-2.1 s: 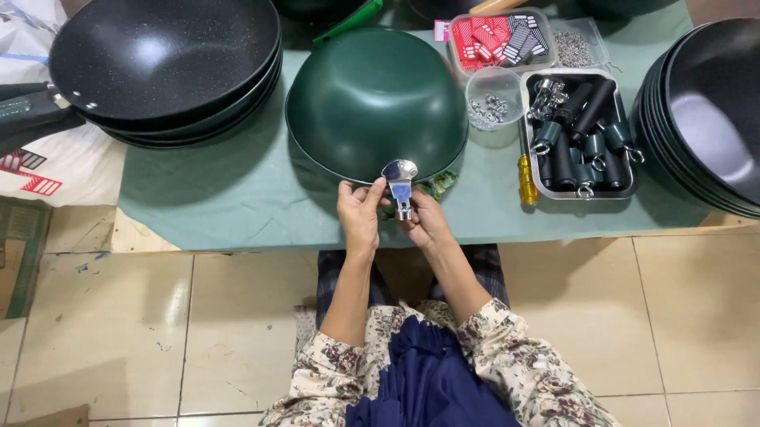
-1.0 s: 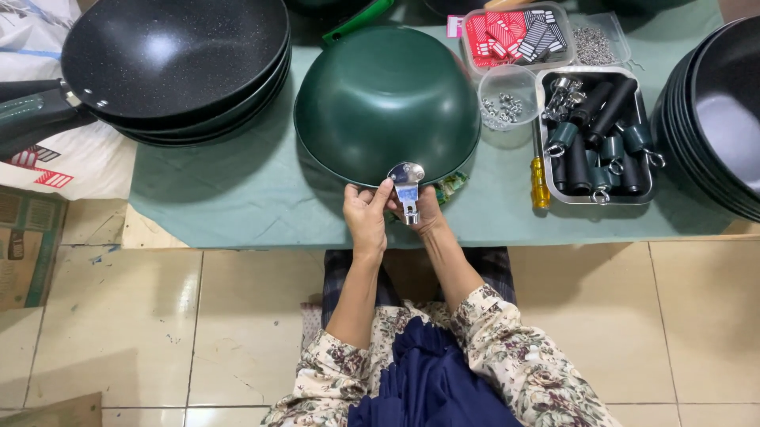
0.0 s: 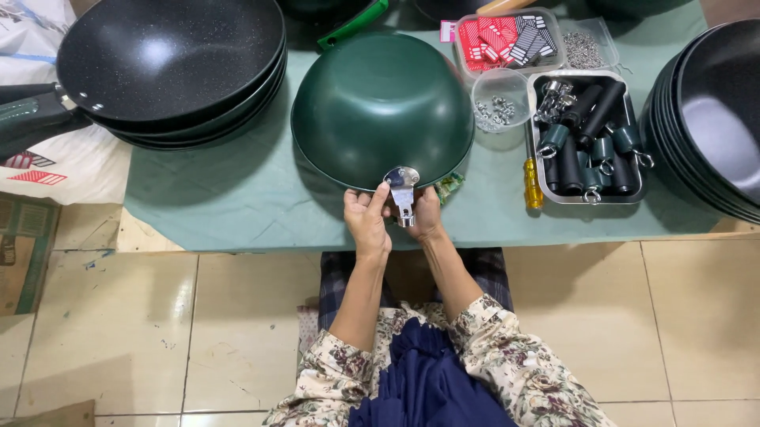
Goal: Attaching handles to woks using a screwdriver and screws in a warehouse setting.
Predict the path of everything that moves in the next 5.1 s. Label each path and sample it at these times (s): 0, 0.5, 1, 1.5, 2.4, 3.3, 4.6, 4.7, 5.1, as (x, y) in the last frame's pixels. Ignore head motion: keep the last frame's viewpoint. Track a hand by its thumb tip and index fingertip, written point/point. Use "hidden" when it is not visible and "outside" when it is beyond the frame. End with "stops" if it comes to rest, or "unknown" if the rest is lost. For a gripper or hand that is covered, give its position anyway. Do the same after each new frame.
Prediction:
chrome handle bracket: (403, 193) (402, 194) (403, 192) (403, 191) (401, 200) (404, 203) (403, 202) (402, 202) (404, 210)
right hand: (415, 175)/(396, 170) (424, 195)/(425, 179) (451, 205)/(457, 179) (432, 192)/(425, 180) (386, 177)/(384, 172) (389, 178)/(388, 181) (393, 177)/(389, 171) (395, 176)/(392, 171) (387, 178)/(386, 178)

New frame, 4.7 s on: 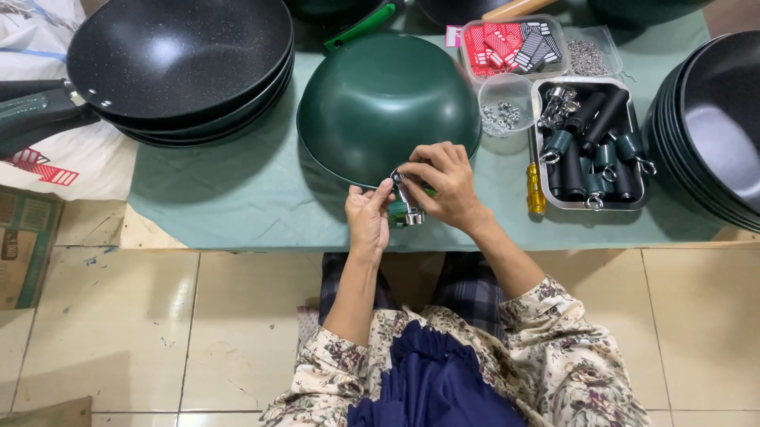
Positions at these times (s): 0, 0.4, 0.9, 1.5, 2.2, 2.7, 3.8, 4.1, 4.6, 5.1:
chrome handle bracket: (408, 202) (411, 209) (412, 212) (413, 211) (413, 202) (414, 208) (414, 210) (413, 211) (411, 218) (408, 224)
left hand: (390, 179)/(374, 178) (388, 179)/(374, 178) (388, 180)/(374, 179) (390, 177)/(376, 177) (390, 178)/(376, 177) (391, 182)/(377, 182) (390, 179)/(376, 178) (389, 181)/(376, 181) (390, 187)/(377, 184) (388, 196)/(376, 193)
right hand: (402, 176)/(400, 170) (395, 178)/(393, 177) (392, 173)/(396, 176) (389, 180)/(397, 171) (401, 173)/(397, 176) (398, 179)/(405, 176) (399, 177)/(401, 176) (399, 181)/(401, 183) (394, 187)/(401, 180) (389, 200)/(392, 193)

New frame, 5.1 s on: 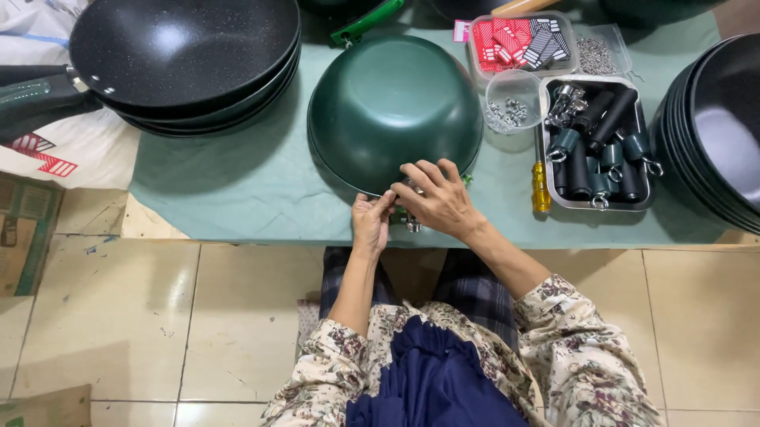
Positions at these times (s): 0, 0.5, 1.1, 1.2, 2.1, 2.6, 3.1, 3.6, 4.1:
chrome handle bracket: (412, 218) (410, 220) (409, 197) (406, 195) (410, 196) (406, 197) (403, 196) stops
green plastic packet: (464, 181) (464, 181) (464, 181) (464, 181) (464, 181) (464, 181) (464, 181) (441, 199) (465, 191)
left hand: (392, 190)/(380, 187) (393, 193)/(381, 187) (392, 192)/(380, 188) (393, 193)/(381, 189) (394, 193)/(381, 189) (393, 193)/(380, 190) (391, 192)/(379, 189) (383, 191)/(372, 190) (374, 188)/(369, 188)
right hand: (394, 194)/(398, 186) (397, 195)/(401, 193) (400, 197)/(400, 198) (396, 199)/(407, 200) (423, 211)/(404, 200) (403, 206)/(402, 205) (397, 202)/(404, 204) (441, 202)/(462, 182) (486, 199)/(486, 187)

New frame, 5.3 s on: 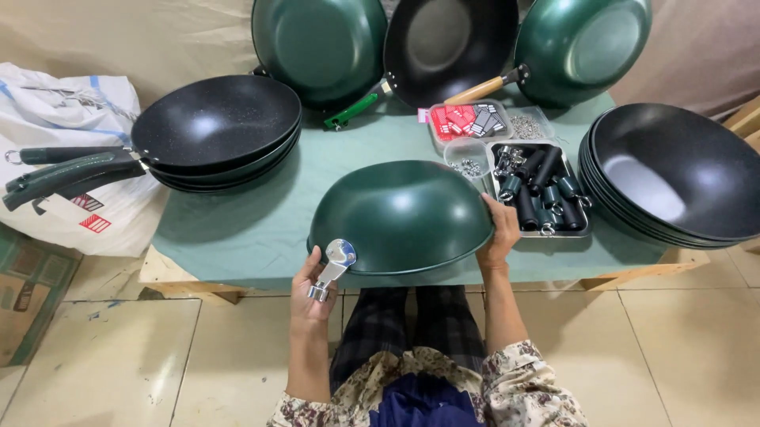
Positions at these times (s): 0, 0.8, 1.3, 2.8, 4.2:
green wok with black speckled interior: (401, 218) (382, 153) (384, 158) (381, 179) (381, 177)
chrome handle bracket: (332, 267) (274, 152) (287, 142) (286, 185) (287, 188)
green plastic packet: hidden (452, 228) (452, 228) (452, 228) (482, 215)
left hand: (317, 251)/(316, 256) (290, 168)/(299, 170) (300, 180)/(317, 169) (344, 229)/(312, 213) (475, 226)/(484, 221)
right hand: (489, 207)/(483, 194) (450, 98)/(459, 105) (445, 102)/(446, 99) (466, 172)/(460, 159) (499, 241)/(504, 229)

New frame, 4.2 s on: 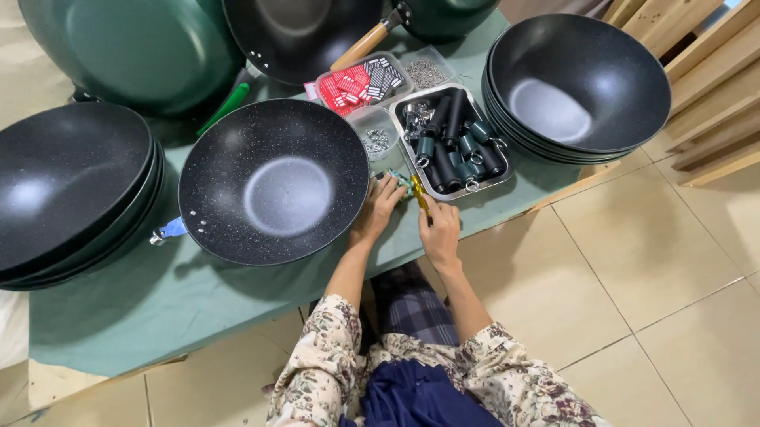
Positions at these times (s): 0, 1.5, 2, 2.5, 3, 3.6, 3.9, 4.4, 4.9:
green wok with black speckled interior: (274, 181) (274, 181) (293, 176) stops
yellow-handled screwdriver: (419, 193) (308, 206) (250, 176) (248, 173) (250, 177) (247, 180) (244, 179) (252, 181) (251, 178)
green plastic packet: (400, 183) (377, 186) stops
left hand: (397, 197)/(403, 189) (207, 253)/(205, 241) (195, 237)/(189, 230) (201, 231)/(195, 229) (207, 236)/(202, 231) (205, 234)/(198, 233) stops
right hand: (423, 208)/(424, 194) (335, 197)/(332, 187) (266, 158)/(262, 152) (268, 156)/(263, 151) (269, 157)/(265, 154) (264, 160)/(260, 157) (269, 167)/(258, 152) (273, 162)/(275, 155) (279, 167)/(274, 150)

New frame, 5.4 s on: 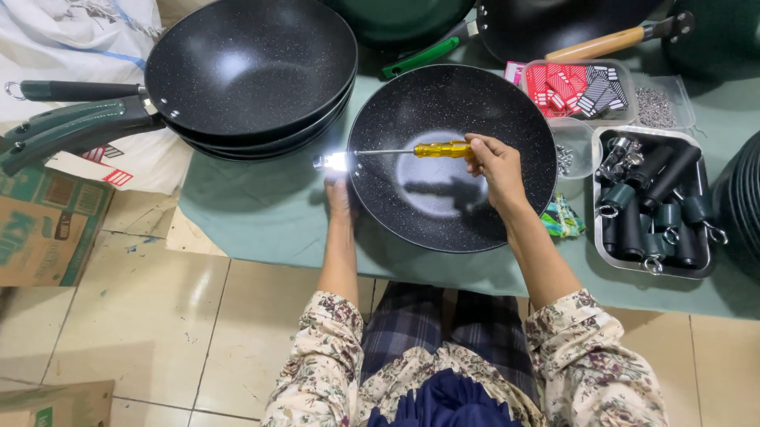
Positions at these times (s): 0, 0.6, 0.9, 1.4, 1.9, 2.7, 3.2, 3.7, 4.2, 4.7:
left hand: (357, 174)/(351, 171) (348, 160)/(348, 154) (352, 158)/(351, 149) (352, 164)/(351, 151) (350, 171)/(349, 157) (350, 171)/(348, 157) (353, 165)/(348, 151) (323, 158)/(318, 147) (333, 160)/(325, 146) (336, 170)/(334, 157)

